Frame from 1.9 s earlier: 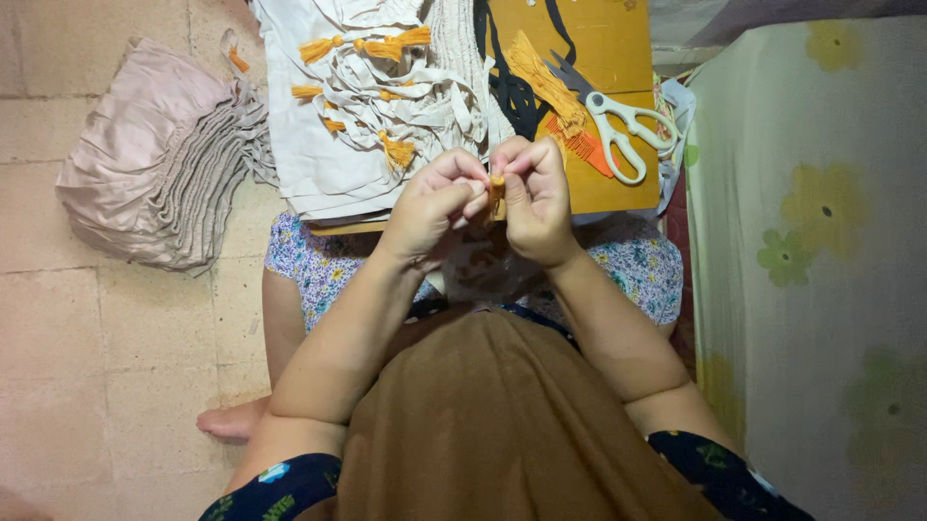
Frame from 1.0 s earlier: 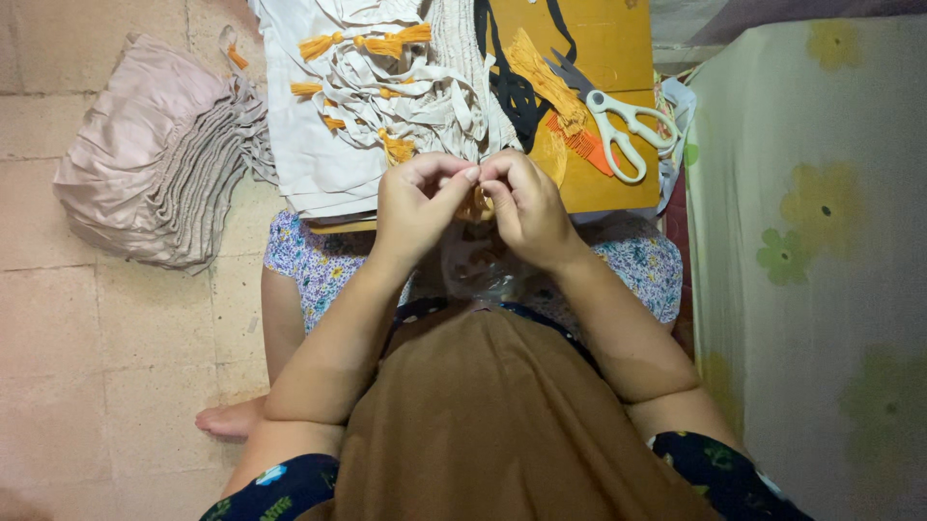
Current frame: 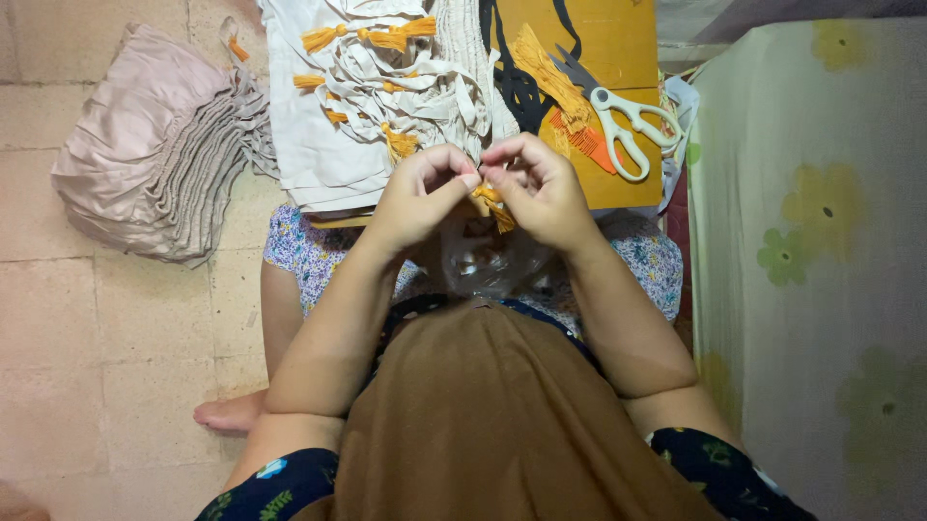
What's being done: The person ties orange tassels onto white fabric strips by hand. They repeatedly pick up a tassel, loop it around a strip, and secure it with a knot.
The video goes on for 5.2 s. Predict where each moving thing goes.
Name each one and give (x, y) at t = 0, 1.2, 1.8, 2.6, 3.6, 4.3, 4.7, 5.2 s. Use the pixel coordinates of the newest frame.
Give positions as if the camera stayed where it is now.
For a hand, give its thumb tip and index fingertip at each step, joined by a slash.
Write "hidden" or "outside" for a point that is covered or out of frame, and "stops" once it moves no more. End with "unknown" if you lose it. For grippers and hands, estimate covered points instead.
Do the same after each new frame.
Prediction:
orange tassel: (494, 207) (482, 192) (486, 195) (495, 142) (527, 146) (506, 166) (521, 152) (530, 145)
white fabric strip: (481, 148) (485, 148) (489, 150) (505, 166) (498, 167) (493, 161) (500, 145) (502, 166)
left hand: (474, 178)/(475, 180) (477, 174)/(477, 178) (482, 178)/(479, 186) (500, 168)/(496, 132) (508, 175)/(498, 147) (497, 172)/(499, 159) (495, 168)/(496, 160) (503, 163)/(506, 159)
right hand: (490, 170)/(486, 153) (488, 179)/(482, 178) (493, 176)/(489, 172) (528, 121)/(528, 123) (540, 136)/(520, 130) (508, 152)/(506, 147) (503, 164)/(517, 123) (546, 133)/(544, 133)

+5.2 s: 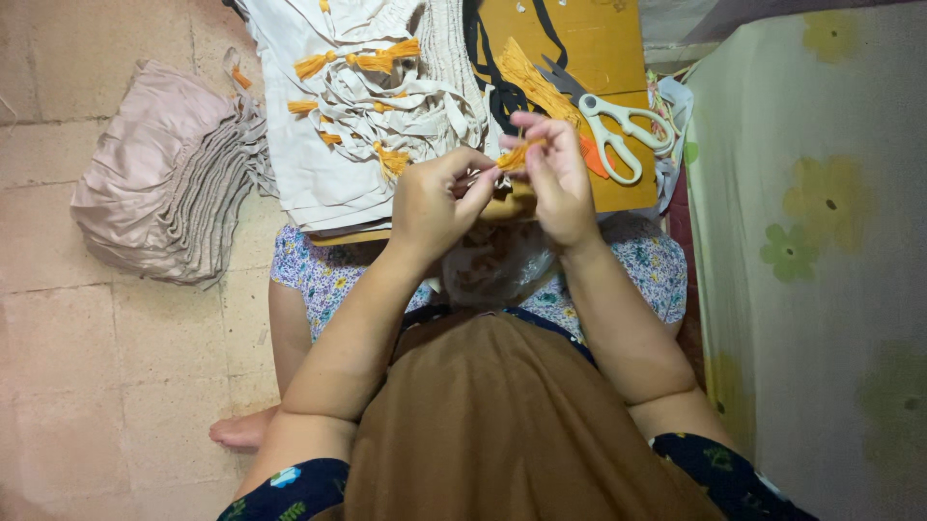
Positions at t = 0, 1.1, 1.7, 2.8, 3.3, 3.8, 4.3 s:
orange tassel: (519, 155) (519, 188) (507, 178) hidden (467, 220) (474, 194) (478, 189)
white fabric strip: (492, 177) (488, 171) (473, 179) (485, 154) (474, 165) (481, 176) (477, 168)
left hand: (494, 174)/(496, 169) (493, 188)/(491, 180) (482, 180)/(484, 182) (490, 160)/(507, 163) (477, 182)/(488, 202) (469, 177)/(485, 197) (473, 185)/(485, 207)
right hand: (533, 143)/(532, 143) (489, 196)/(495, 171) (521, 164)/(510, 158) (493, 173)/(485, 175) (470, 202)/(471, 163) (464, 194)/(479, 157) (482, 186)/(478, 175)

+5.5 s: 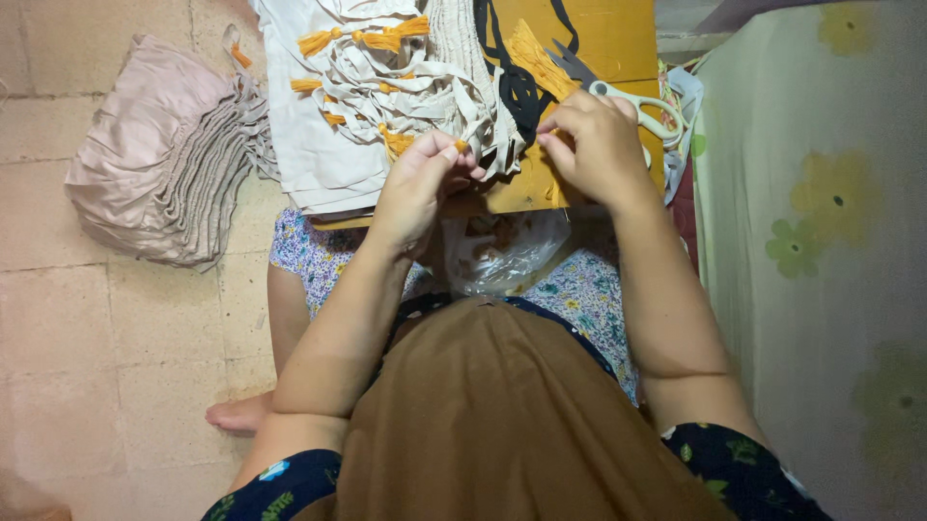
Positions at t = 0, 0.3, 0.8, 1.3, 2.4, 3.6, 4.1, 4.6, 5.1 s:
orange tassel: (461, 146) (457, 146) (482, 144) (444, 129) hidden (481, 156) (477, 151) (491, 142) (504, 178)
white fabric strip: (495, 156) (495, 154) (495, 132) (491, 155) hidden (499, 149) (500, 151) (500, 134) (512, 172)
left hand: (456, 149)/(457, 160) (452, 152)/(457, 159) (473, 146)/(485, 158) (436, 133)/(438, 150) (476, 161)/(492, 177) (473, 158)/(474, 171) (470, 154)/(479, 161) (485, 145)/(485, 158) (494, 180)/(488, 191)
right hand: (542, 139)/(543, 136) (527, 148)/(527, 144) (489, 157)/(499, 161) (537, 168)/(537, 160) (484, 170)/(479, 160) (532, 145)/(527, 126) (526, 159)/(538, 154) (507, 143)/(507, 117) (492, 139)/(496, 119)

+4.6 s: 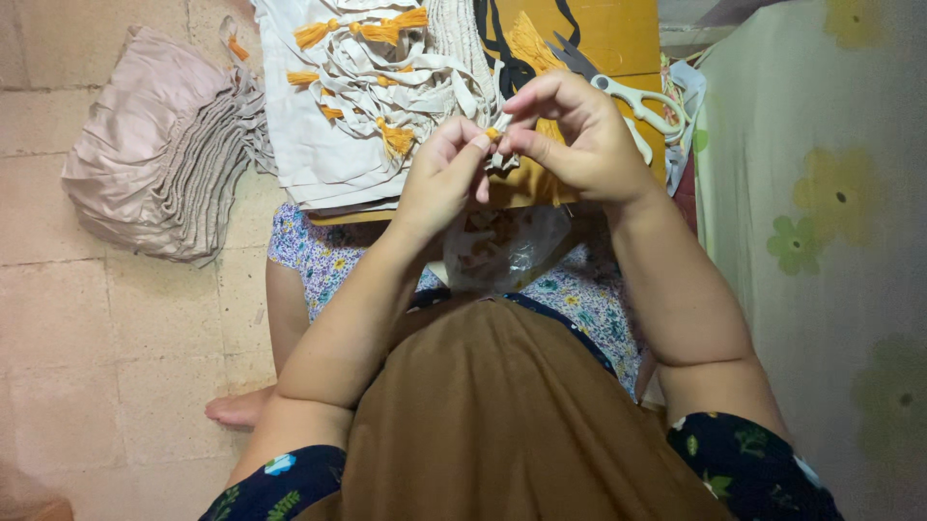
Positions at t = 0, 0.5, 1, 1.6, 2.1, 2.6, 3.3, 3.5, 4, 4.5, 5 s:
orange tassel: (492, 135) (505, 172) (488, 159) (463, 145) (472, 155) (503, 169) (470, 154) (477, 152) (509, 164) (476, 152) (491, 151)
white fabric strip: (501, 127) (514, 166) (516, 155) (491, 140) (499, 144) (517, 177) (502, 138) (507, 137) (520, 175) (505, 128) (503, 168)
left hand: (486, 138)/(486, 152) (495, 174)/(489, 185) (488, 156)/(489, 165) (460, 137)/(471, 145) (476, 151)/(475, 161) (490, 173)/(493, 177) (474, 149)/(479, 157) (480, 148)/(484, 157) (500, 165)/(503, 168) (476, 142)/(485, 152) (477, 146)/(494, 150)
right hand: (508, 136)/(509, 109) (494, 132)/(497, 112) (492, 140)/(489, 118) (476, 159)/(499, 148) (495, 155)/(499, 157) (492, 187)/(486, 175) (496, 165)/(487, 165) (498, 166)/(486, 177) (488, 184)/(488, 170) (490, 159)/(504, 145) (506, 143)/(503, 146)

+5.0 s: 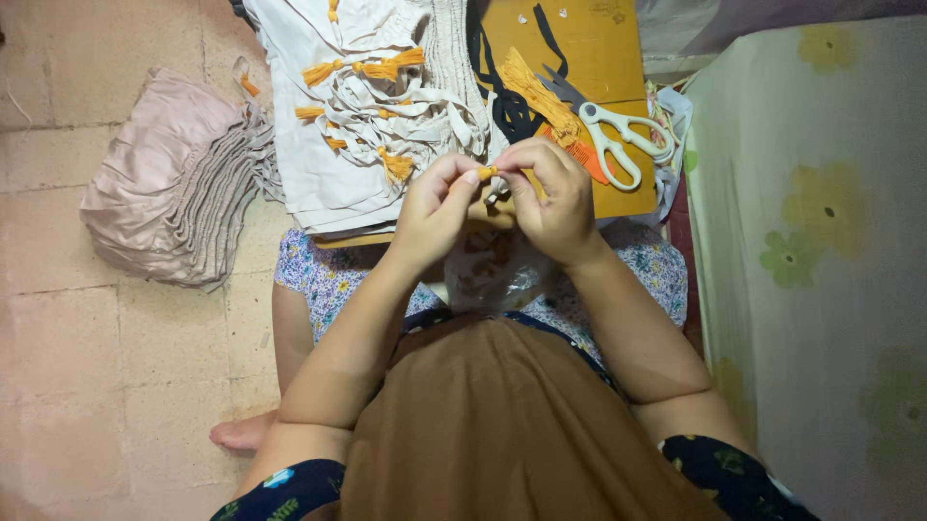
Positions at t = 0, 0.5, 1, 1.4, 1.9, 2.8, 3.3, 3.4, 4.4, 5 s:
orange tassel: (485, 174) (482, 155) (483, 159) hidden hidden (491, 194) (488, 197) (487, 198) (496, 157) (487, 201)
white fabric strip: (497, 190) (493, 176) (490, 183) (500, 196) (500, 200) (495, 213) (489, 216) (488, 217) (481, 200) (488, 216)
left hand: (472, 169)/(488, 173) (479, 156)/(469, 167) (480, 161)/(476, 164) (498, 176)/(496, 173) (489, 177)/(489, 178) (488, 175)/(491, 180) (486, 181)/(486, 189) (486, 182)/(486, 189) (479, 169)/(488, 169) (495, 185)/(498, 184)
right hand: (498, 166)/(496, 169) (499, 149)/(499, 151) (491, 156)/(492, 157) (501, 167)/(503, 167) (494, 173)/(494, 171) (500, 179)/(494, 181) (503, 182)/(505, 158) (496, 186)/(499, 176) (493, 185)/(498, 187) (503, 180)/(501, 168)

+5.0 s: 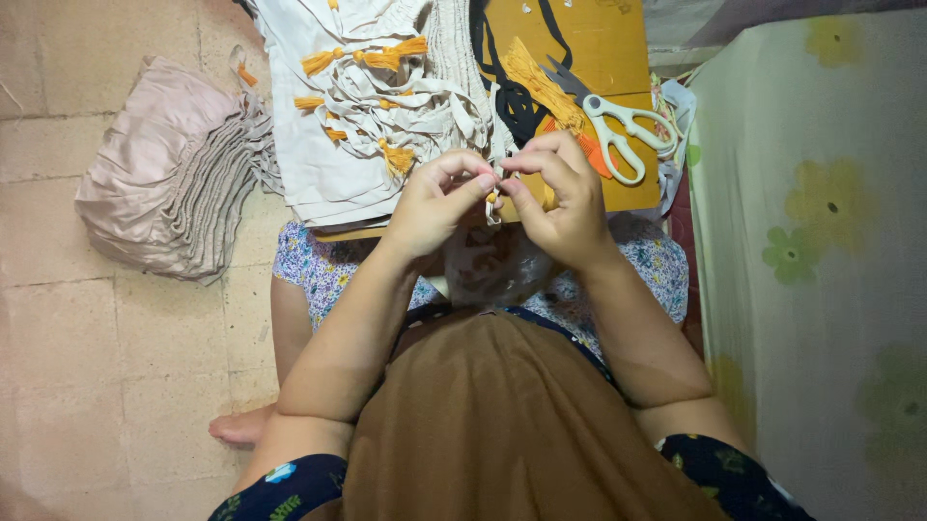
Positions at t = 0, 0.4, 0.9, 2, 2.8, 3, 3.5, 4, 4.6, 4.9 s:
orange tassel: (491, 195) (494, 198) (494, 193) (461, 137) (434, 104) stops
white fabric strip: (492, 211) (491, 214) (495, 210) (482, 173) (462, 124) stops
orange tassel: hidden hidden hidden hidden (534, 140) (529, 141) (506, 144) (498, 137) (480, 139) (482, 140)
left hand: (499, 179)/(502, 179) (493, 180)/(491, 185) (492, 176)/(494, 180) (443, 122)/(443, 132) (529, 165)/(540, 161) (520, 159)/(535, 181) (501, 161)/(522, 175) (493, 151)/(511, 169) (495, 144)/(500, 151) (499, 147)/(503, 151)
right hand: (507, 174)/(506, 163) (490, 199)/(501, 187) (502, 176)/(499, 176) (587, 144)/(575, 135) (538, 141)/(536, 153) (530, 146)/(524, 144) (521, 165)/(518, 152) (524, 150)/(523, 158) (522, 152)/(522, 153) (520, 148)/(512, 141)

